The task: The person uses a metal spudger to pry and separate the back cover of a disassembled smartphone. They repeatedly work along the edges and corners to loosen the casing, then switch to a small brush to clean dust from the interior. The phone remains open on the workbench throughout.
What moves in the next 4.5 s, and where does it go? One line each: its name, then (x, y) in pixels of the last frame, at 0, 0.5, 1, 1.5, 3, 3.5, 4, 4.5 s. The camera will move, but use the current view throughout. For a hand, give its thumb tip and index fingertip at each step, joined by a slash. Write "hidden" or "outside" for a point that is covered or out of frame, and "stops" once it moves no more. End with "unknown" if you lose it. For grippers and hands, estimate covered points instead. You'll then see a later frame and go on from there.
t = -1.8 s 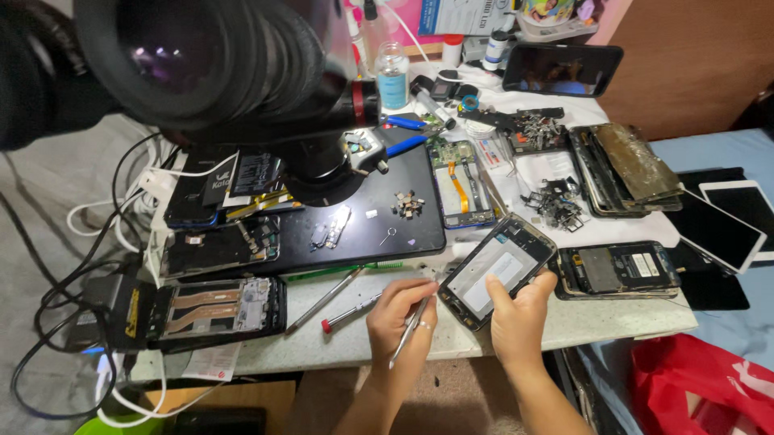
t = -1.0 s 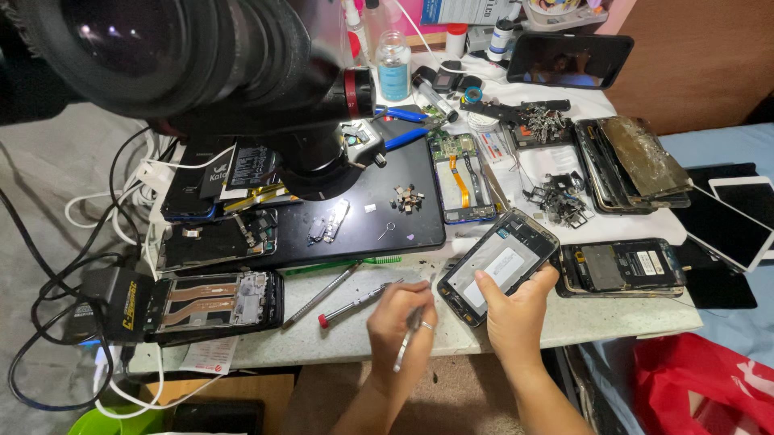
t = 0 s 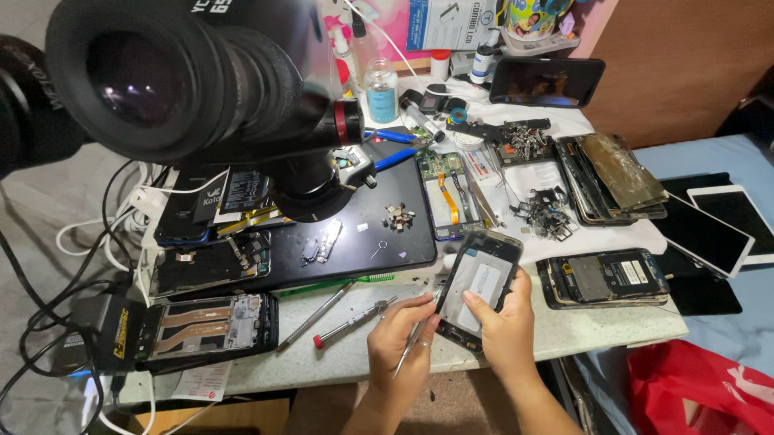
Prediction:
black Samsung smartphone without screen: (480, 289) (469, 298) (468, 301) (466, 302) (470, 301) (475, 297) stops
metal spudger: (414, 335) (415, 318) (438, 299) (439, 304) (443, 316) (437, 340) (415, 358) (441, 362)
left hand: (438, 319)/(433, 307) (430, 302)/(428, 290) (441, 288)/(446, 269) (443, 288)/(446, 266) (450, 293)/(448, 280) (449, 306)/(444, 306) (436, 329)/(432, 324) (449, 336)/(446, 325)
right hand: (469, 293)/(496, 261) (465, 302)/(480, 263) (463, 307)/(477, 264) (462, 310)/(476, 264) (466, 307)/(484, 266) (469, 301)/(488, 266) (470, 299)/(493, 261) (470, 298)/(497, 263)

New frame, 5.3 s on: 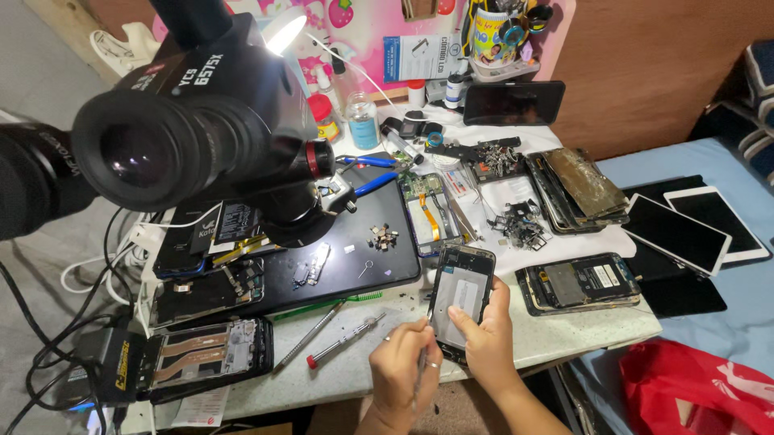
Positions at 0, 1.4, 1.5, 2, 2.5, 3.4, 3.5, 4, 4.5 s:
black Samsung smartphone without screen: (460, 304) (443, 293) (446, 293) (449, 300) (458, 303) (461, 300) (461, 300) (461, 309) (461, 314)
metal spudger: (422, 364) (379, 309) (382, 307) (386, 317) (394, 321) (395, 319) (396, 318) (397, 332) (388, 344)
left hand: (429, 340)/(427, 334) (409, 292)/(409, 284) (414, 292)/(409, 281) (408, 304)/(401, 287) (422, 311)/(412, 298) (424, 311)/(412, 296) (425, 312)/(412, 297) (429, 331)/(413, 314) (416, 338)/(412, 329)
right hand: (454, 308)/(476, 273) (474, 311)/(468, 291) (481, 309)/(475, 292) (500, 320)/(490, 296) (490, 315)/(486, 302) (485, 314)/(488, 303) (482, 316)/(488, 304) (478, 327)/(489, 314) (478, 335)/(489, 321)

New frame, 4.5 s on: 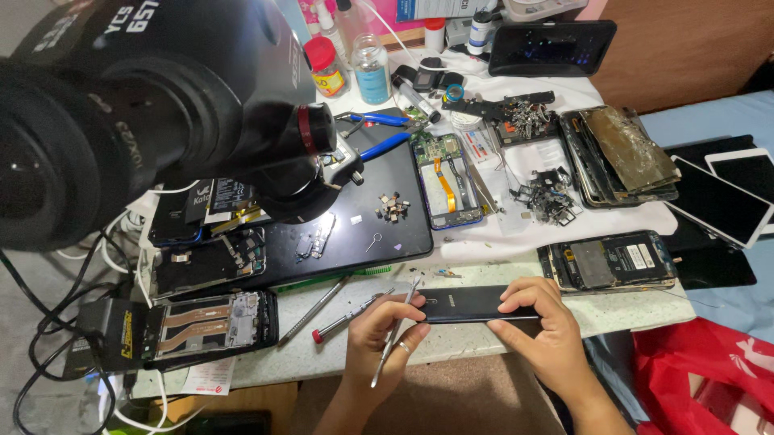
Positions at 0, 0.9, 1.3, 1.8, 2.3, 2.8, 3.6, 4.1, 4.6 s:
metal spudger: (394, 334) (390, 315) (394, 312) (398, 315) (407, 320) (405, 304) (412, 304) (411, 309) (409, 299)
left hand: (424, 327)/(421, 318) (422, 307)/(421, 297) (427, 303)/(426, 296) (424, 306)/(422, 302) (434, 308)/(428, 302) (430, 299)/(424, 293) (433, 303)/(431, 298) stops
right hand: (493, 325)/(506, 312) (494, 297)/(506, 286) (494, 297)/(505, 285) (491, 296)/(506, 286) (483, 300)/(504, 288) stops

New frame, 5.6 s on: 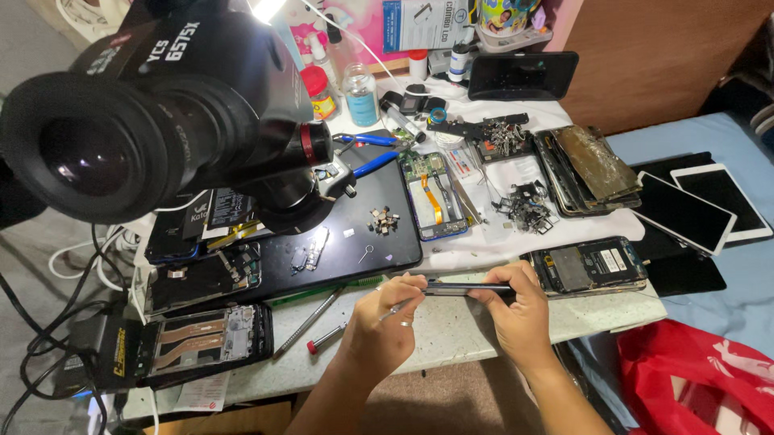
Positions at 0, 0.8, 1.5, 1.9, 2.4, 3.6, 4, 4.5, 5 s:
metal spudger: (397, 308) (403, 283) (413, 278) (401, 286) (394, 309) (410, 314) (416, 317) (429, 321) (435, 319)
left hand: (413, 304)/(414, 293) (408, 292)/(415, 284) (417, 293)/(420, 288) (416, 288)/(424, 288) (426, 290)/(417, 287) (426, 292)/(428, 280) (431, 294)/(433, 280) (442, 299)/(433, 298) (445, 295)/(433, 301)
right hand: (470, 290)/(485, 283) (471, 291)/(486, 284) (469, 293)/(484, 286) (469, 292)/(484, 286) (473, 286)/(487, 280) (472, 277)/(473, 267) stops

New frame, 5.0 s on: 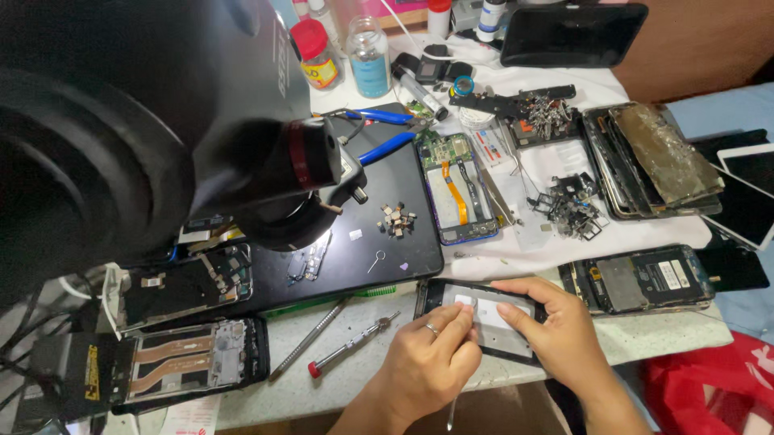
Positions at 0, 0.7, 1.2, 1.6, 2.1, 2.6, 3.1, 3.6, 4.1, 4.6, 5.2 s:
black Samsung smartphone without screen: (480, 320) (484, 321) (528, 295) (454, 288) (485, 291) (491, 282) (496, 278) (503, 277) (507, 280) (499, 287) (501, 282)
metal spudger: (461, 369) (448, 360) (403, 345) (357, 338) (385, 344) (417, 351) (453, 359) (462, 350) (465, 348) (439, 335) (434, 364)
left hand: (474, 337)/(459, 346) (468, 325)/(458, 334) (444, 321)/(436, 311) (415, 305)/(423, 293) (471, 339)/(469, 312) (482, 341)/(481, 315) (486, 346)/(492, 311) (492, 353)/(502, 316) (490, 353)/(491, 329) (465, 331)/(457, 307) (468, 356)/(456, 333)
right hand: (501, 310)/(497, 287) (504, 311)/(505, 292) (573, 304)/(583, 290) (466, 321)/(497, 280) (492, 330)/(480, 257) (510, 283)/(482, 254) (520, 273)/(478, 266) (535, 273)/(475, 285) (552, 270)/(478, 250) (529, 274)/(481, 259) (533, 264)/(474, 249)

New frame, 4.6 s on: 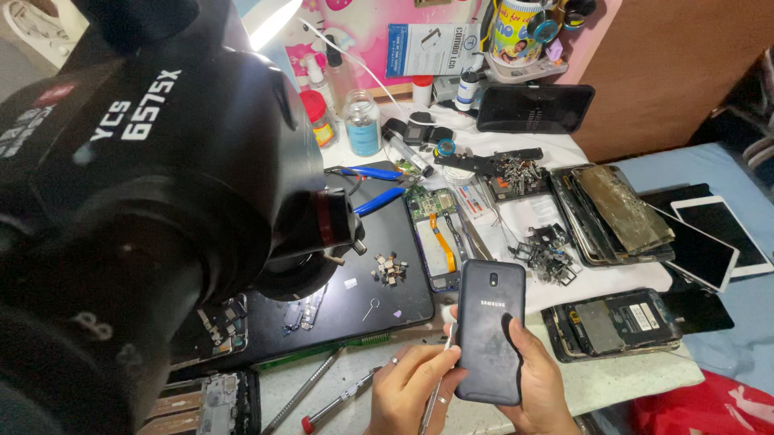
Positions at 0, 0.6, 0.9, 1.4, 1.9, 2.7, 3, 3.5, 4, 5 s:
black Samsung smartphone without screen: (490, 332) (492, 327) (495, 326) (500, 330) (505, 336) (498, 336) (489, 324) (493, 329) (492, 333) (490, 337)
metal spudger: (438, 381) (436, 410) (425, 412) (454, 429) (460, 426) (467, 415) (463, 408) (468, 402) (434, 329) (443, 332)
left hand: (462, 376)/(454, 352) (466, 401)/(455, 378) (457, 387)/(454, 364) (475, 411)/(496, 384) (470, 415)/(499, 393) (478, 412)/(507, 389) (472, 402)/(502, 373) (476, 398)/(499, 373) (476, 307)/(478, 285) (473, 307)/(459, 306)
right hand: (517, 319)/(471, 305) (519, 309)/(466, 296) (518, 317)/(495, 298) (518, 317)/(485, 289) (519, 323)/(486, 290) (529, 330)/(474, 335) (513, 322)/(479, 294) (520, 337)/(467, 301) (522, 330)/(488, 301) (524, 330)/(484, 302)

